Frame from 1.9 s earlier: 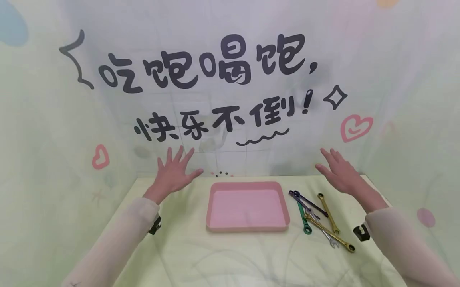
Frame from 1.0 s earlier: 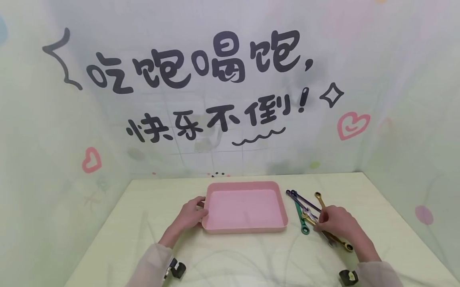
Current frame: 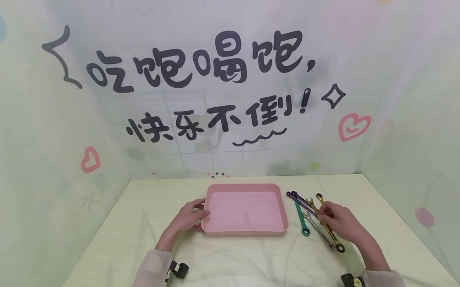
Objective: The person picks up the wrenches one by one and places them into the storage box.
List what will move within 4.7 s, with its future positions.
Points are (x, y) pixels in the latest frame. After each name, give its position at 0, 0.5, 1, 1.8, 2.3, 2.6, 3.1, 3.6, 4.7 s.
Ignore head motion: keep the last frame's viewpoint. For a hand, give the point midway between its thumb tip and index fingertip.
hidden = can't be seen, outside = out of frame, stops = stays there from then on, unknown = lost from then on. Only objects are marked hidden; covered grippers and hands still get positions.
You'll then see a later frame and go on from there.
gold wrench: (326, 226) (305, 210) (286, 202) (275, 207) (275, 212) stops
right hand: (311, 217) (295, 201) (277, 197) (268, 203) (266, 207) (264, 210) (263, 213) (271, 204) (309, 227)

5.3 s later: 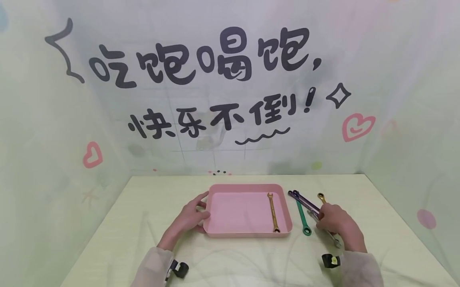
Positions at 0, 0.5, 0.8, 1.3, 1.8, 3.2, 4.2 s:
silver wrench: (323, 228) (321, 218) (313, 214) (304, 208) (291, 204) (268, 213) (267, 214)
right hand: (312, 224) (310, 217) (304, 211) (296, 205) (283, 199) (260, 212) (260, 216)

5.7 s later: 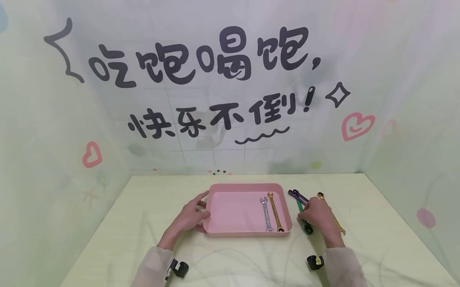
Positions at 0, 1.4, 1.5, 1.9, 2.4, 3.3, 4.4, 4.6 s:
green wrench: (303, 215) (306, 206) (304, 204) (293, 201) (276, 204) (261, 209) stops
right hand: (296, 217) (298, 208) (297, 206) (286, 202) (269, 206) (254, 212) stops

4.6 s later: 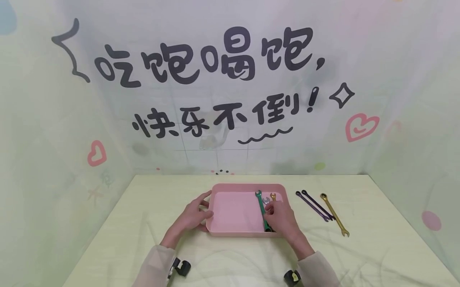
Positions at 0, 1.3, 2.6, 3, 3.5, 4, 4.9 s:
gold wrench: (335, 214) (335, 214) hidden (334, 208) (313, 199) (296, 198) (270, 208)
right hand: (259, 213) (331, 212) unknown

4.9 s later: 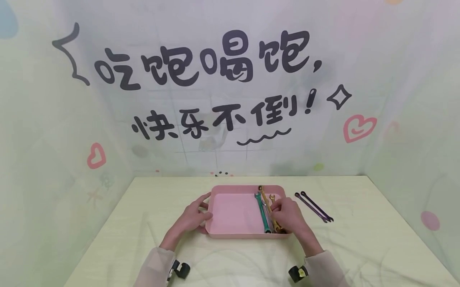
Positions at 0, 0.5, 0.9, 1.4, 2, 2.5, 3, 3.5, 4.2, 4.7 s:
gold wrench: (270, 209) (261, 214) (257, 214) stops
dark purple wrench: (317, 206) (317, 206) (317, 206) (317, 206) (317, 206) (317, 206) (317, 206) (318, 207) (319, 203) (300, 199)
right hand: (266, 212) (256, 219) (252, 216) (251, 215) (278, 201) (309, 202) (319, 208) (316, 214) (317, 209) (296, 207)

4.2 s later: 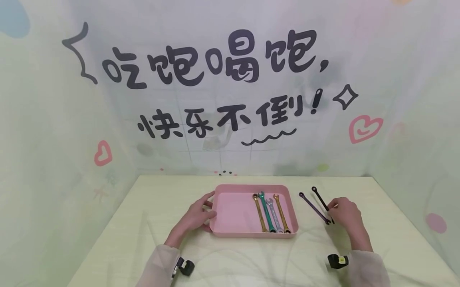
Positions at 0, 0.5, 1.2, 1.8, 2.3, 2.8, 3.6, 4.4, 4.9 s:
dark purple wrench: (323, 204) (304, 200) (275, 202) (257, 213) stops
right hand: (322, 210) (301, 207) (271, 207) (255, 220) (249, 220) (258, 212) (304, 206) (311, 213) (307, 205)

